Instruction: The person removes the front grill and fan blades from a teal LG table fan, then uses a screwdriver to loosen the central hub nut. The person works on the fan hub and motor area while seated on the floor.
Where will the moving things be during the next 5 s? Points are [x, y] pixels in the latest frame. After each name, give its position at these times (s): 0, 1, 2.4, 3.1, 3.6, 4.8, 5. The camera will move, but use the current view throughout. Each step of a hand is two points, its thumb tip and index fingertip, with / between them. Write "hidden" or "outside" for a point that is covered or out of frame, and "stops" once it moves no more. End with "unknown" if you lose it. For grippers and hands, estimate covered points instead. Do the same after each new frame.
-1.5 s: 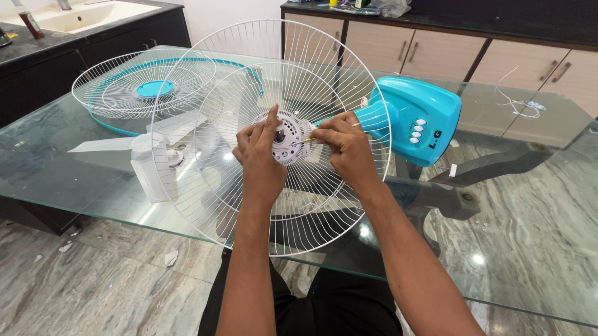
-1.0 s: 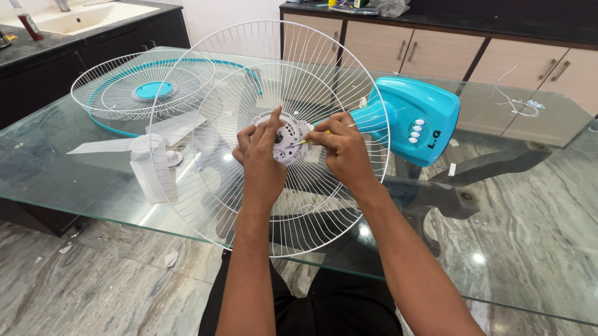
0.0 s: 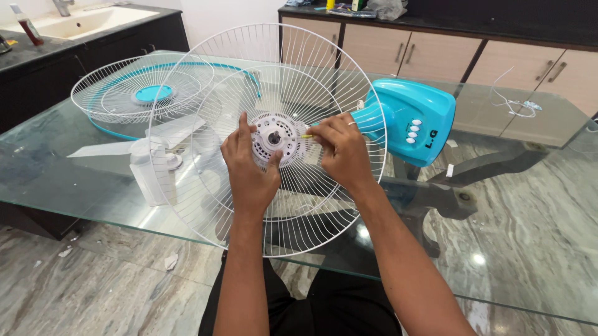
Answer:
yellow-handled screwdriver: [306, 135] [307, 127] [305, 139] [310, 139] [315, 142] [306, 148] [305, 148]
left hand: [281, 156]/[242, 115] [281, 152]/[255, 134] [280, 155]/[262, 135] [277, 153]/[260, 135] [280, 158]/[260, 137] [280, 159]/[255, 139] [279, 157]/[253, 141]
right hand: [318, 137]/[309, 131] [314, 133]/[309, 123] [294, 138]/[290, 132] [295, 138]/[292, 135] [302, 141]/[299, 139] [295, 154]/[302, 127] [296, 154]/[302, 126]

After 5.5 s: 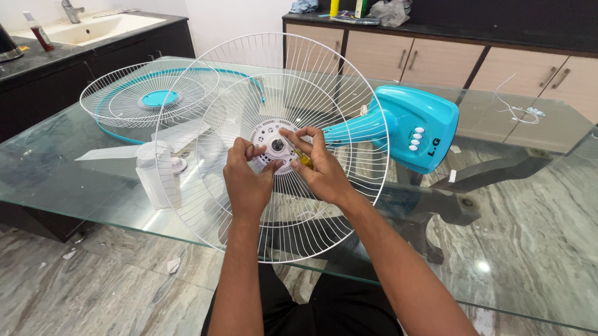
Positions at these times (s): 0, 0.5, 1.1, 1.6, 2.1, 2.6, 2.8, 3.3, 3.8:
yellow-handled screwdriver: [302, 156] [306, 150] [313, 152] [314, 157] [317, 154] [317, 157] [317, 156] [312, 158] [310, 161]
left hand: [282, 162]/[256, 157] [282, 162]/[260, 150] [280, 162]/[263, 163] [280, 162]/[265, 169] [280, 163]/[260, 129] [279, 167]/[268, 131] [278, 166]/[269, 132] [279, 164]/[266, 130] [281, 162]/[266, 138]
right hand: [290, 162]/[295, 130] [295, 154]/[301, 135] [300, 153]/[306, 135] [300, 156]/[302, 134] [305, 149]/[305, 135] [302, 152]/[299, 139] [301, 154]/[296, 144] [298, 158]/[291, 144] [294, 160]/[290, 139]

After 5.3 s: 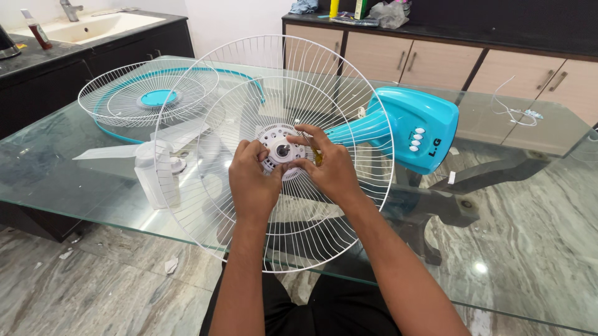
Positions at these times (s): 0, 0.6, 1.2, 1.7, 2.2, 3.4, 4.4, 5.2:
left hand: [288, 166]/[267, 162] [286, 169]/[269, 162] [283, 171]/[277, 135] [286, 165]/[266, 145] [288, 165]/[267, 155] [284, 168]/[271, 138] [281, 172]/[268, 144] [284, 172]/[270, 158]
right hand: [292, 162]/[297, 126] [297, 157]/[297, 131] [295, 155]/[298, 130] [295, 156]/[301, 135] [299, 150]/[306, 136] [304, 148]/[312, 132] [301, 147]/[308, 129] [299, 162]/[303, 127]

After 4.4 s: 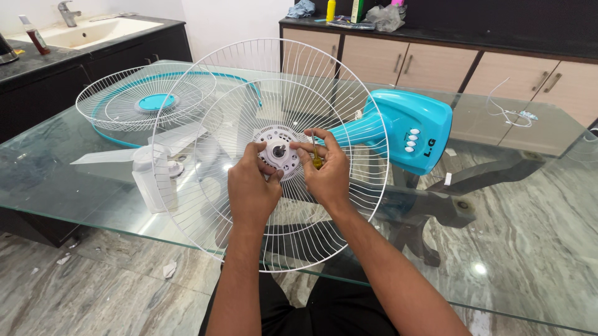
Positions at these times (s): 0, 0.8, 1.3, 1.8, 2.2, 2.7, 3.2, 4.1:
left hand: [279, 174]/[266, 147] [282, 174]/[268, 160] [282, 174]/[266, 159] [283, 171]/[267, 157] [286, 172]/[273, 168] [283, 176]/[270, 131] [279, 180]/[269, 129] [276, 174]/[260, 135]
right hand: [298, 149]/[305, 131] [297, 164]/[301, 129] [290, 159]/[296, 128] [291, 157]/[300, 138] [303, 151]/[301, 142] [292, 151]/[300, 146] [297, 147]/[297, 146] [295, 149]/[289, 141]

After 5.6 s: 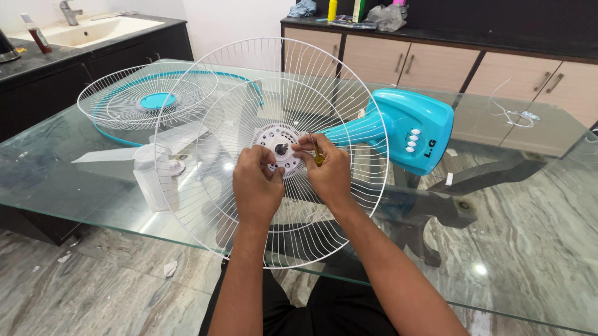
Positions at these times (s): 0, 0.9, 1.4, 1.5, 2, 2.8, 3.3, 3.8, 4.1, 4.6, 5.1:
left hand: [284, 170]/[272, 161] [280, 174]/[272, 140] [277, 180]/[276, 139] [275, 182]/[277, 139] [273, 173]/[280, 142] [270, 165]/[281, 126] [277, 167]/[274, 132] [281, 167]/[266, 151] [286, 168]/[266, 149] [283, 164]/[266, 161] [275, 169]/[269, 153]
right hand: [299, 151]/[299, 140] [293, 162]/[290, 137] [302, 153]/[296, 139] [302, 152]/[295, 138] [297, 155]/[300, 136] [289, 156]/[295, 148] [297, 147]/[298, 146] [297, 145]/[298, 139] [304, 142]/[303, 131] [296, 144]/[292, 133] [298, 160]/[294, 130]

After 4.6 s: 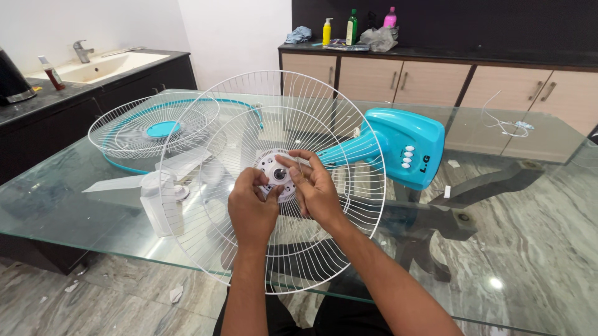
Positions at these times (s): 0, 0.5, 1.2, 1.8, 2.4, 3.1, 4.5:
yellow-handled screwdriver: [306, 174] [304, 177] [316, 178] [315, 183] [306, 187] [313, 180] [310, 185]
left hand: [282, 187]/[266, 185] [275, 192]/[268, 177] [280, 195]/[269, 151] [280, 198]/[269, 151] [278, 193]/[258, 169] [279, 196]/[269, 172] [280, 191]/[265, 175]
right hand: [293, 168]/[290, 156] [297, 182]/[291, 154] [309, 177]/[302, 157] [304, 176]/[301, 164] [293, 183]/[295, 156] [306, 180]/[302, 158] [295, 179]/[303, 150]

